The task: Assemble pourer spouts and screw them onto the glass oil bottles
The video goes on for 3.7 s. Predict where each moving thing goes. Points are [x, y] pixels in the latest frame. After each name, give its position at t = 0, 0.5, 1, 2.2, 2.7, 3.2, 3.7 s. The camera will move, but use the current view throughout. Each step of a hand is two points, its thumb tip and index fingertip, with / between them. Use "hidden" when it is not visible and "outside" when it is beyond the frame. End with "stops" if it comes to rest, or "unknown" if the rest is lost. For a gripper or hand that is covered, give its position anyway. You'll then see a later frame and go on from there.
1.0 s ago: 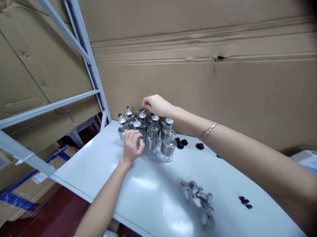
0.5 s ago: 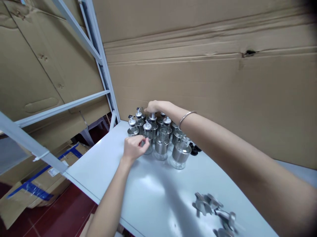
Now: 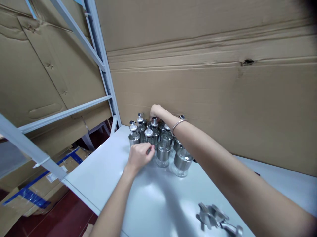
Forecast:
glass oil bottle with steel sleeve: [155, 126] [148, 95] [145, 152] [147, 146] stops
glass oil bottle with steel sleeve: hidden hidden hidden [140, 121] [139, 114] [119, 133] [130, 142]
left hand: [152, 146]/[149, 155] [140, 144]/[134, 141] [127, 142]/[119, 134] [137, 138]/[132, 130] [135, 138]/[129, 130] [130, 137]/[107, 126] [138, 144]/[130, 137]
right hand: [146, 115]/[149, 113] [159, 81]/[156, 80] [147, 136]/[148, 138] [145, 116]/[142, 115] [140, 105]/[139, 105] [120, 120]/[120, 120] [142, 160]/[134, 155]

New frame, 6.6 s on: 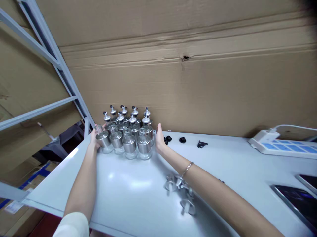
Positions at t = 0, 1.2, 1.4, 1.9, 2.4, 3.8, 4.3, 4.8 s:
glass oil bottle with steel sleeve: [104, 140] [112, 140] stops
silver pourer spout: hidden hidden hidden [183, 177] [181, 173] [191, 169] [183, 164] [184, 164]
left hand: [96, 124]/[105, 124] [183, 170]/[187, 171] [185, 173]/[187, 174] [185, 170]/[183, 175] [183, 166]/[183, 170] [196, 173]/[195, 176] [187, 166]/[186, 166] [189, 166]/[186, 167]
right hand: [160, 122]/[154, 120] [191, 177]/[182, 173] [188, 182]/[182, 176] [185, 178]/[184, 180] [186, 171]/[182, 173] [196, 163]/[190, 163] [194, 171]/[187, 174] [210, 159]/[204, 161]

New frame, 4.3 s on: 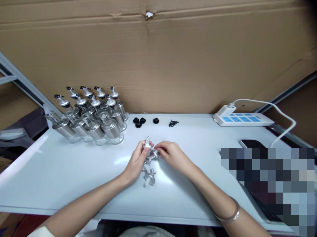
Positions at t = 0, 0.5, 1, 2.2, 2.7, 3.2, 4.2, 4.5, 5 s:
silver pourer spout: [147, 144] [147, 144] [148, 144] [150, 149] [151, 151] stops
small black spout tip: hidden hidden [181, 155] hidden [159, 144] stops
left hand: [149, 146]/[152, 146] [150, 146]/[151, 146] [150, 145]/[151, 147] [149, 150]/[154, 151] [150, 152]/[155, 153] [151, 153]/[155, 155] [151, 153]/[155, 158] [150, 153]/[155, 156] [153, 154]/[157, 153]
right hand: [159, 148]/[153, 152] [173, 137]/[169, 139] [182, 151]/[187, 153] [164, 142]/[160, 140] [160, 147]/[161, 146] [160, 147]/[161, 148] [160, 150]/[160, 153] [160, 150]/[158, 153] [157, 149]/[154, 146]

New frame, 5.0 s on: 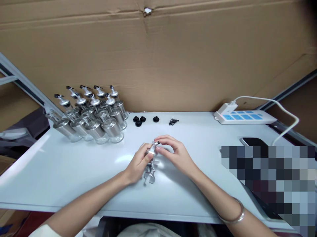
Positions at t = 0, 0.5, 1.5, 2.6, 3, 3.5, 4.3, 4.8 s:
silver pourer spout: [152, 149] [154, 149] [161, 144] [160, 144] [159, 144] [158, 147] [159, 151] [153, 152]
small black spout tip: [157, 144] [161, 143] [169, 139] [170, 145] [169, 145] [167, 148] hidden hidden
black rubber stopper: [139, 124] [139, 124] [141, 123] [151, 143] [152, 144] [152, 148] [157, 146] [153, 149]
left hand: [153, 152]/[157, 152] [157, 156]/[155, 146] [141, 126]/[144, 121] [151, 144]/[150, 141] [153, 148]/[150, 143] [153, 151]/[153, 146] [154, 157]/[154, 140] [154, 153]/[156, 143]
right hand: [156, 147]/[154, 144] [157, 148]/[156, 147] [163, 141]/[165, 142] [162, 145]/[162, 147] [162, 145]/[162, 147] [159, 149]/[158, 151] [161, 147]/[157, 151] [160, 143]/[156, 142]

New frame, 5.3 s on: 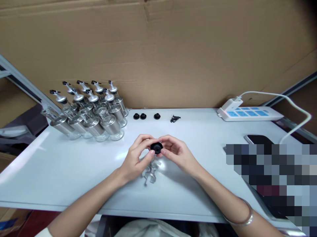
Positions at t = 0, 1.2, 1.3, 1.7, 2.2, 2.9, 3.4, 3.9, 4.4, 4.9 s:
small black spout tip: hidden hidden hidden hidden hidden [152, 132] [154, 134] [151, 137] [152, 137] [155, 138]
black rubber stopper: [157, 147] [156, 149] [156, 150] [156, 152] [156, 148] [157, 148] [158, 151] [156, 153] [158, 153] [159, 155]
left hand: [153, 151]/[161, 142] [157, 154]/[153, 148] [155, 155]/[153, 150] [153, 158]/[151, 153] [155, 151]/[154, 147] [155, 149]/[151, 141] [160, 158]/[160, 143] [156, 155]/[161, 145] [159, 157]/[161, 146] [160, 158]/[164, 148]
right hand: [158, 151]/[156, 144] [158, 153]/[155, 146] [159, 155]/[155, 148] [160, 158]/[155, 152] [158, 152]/[156, 146] [159, 150]/[158, 142] [157, 148]/[157, 145] [157, 150]/[155, 148] [179, 127]/[173, 119] [182, 126]/[176, 120]

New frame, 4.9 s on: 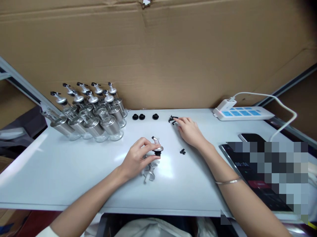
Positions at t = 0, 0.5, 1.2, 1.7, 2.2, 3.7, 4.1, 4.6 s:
black spout flip lid: [174, 123] [176, 132] [161, 135] [160, 139] [161, 140] [155, 132] stops
left hand: [158, 157]/[162, 147] [159, 156]/[162, 148] [159, 158]/[159, 138] [159, 159]/[159, 135] [160, 159]/[162, 136] [156, 153]/[152, 129] stops
right hand: [179, 126]/[173, 120] [180, 132]/[176, 133] [161, 140]/[161, 136] [161, 141]/[159, 139] [161, 143]/[160, 141] [160, 144]/[154, 132] [158, 148]/[155, 132] [158, 147]/[156, 138]

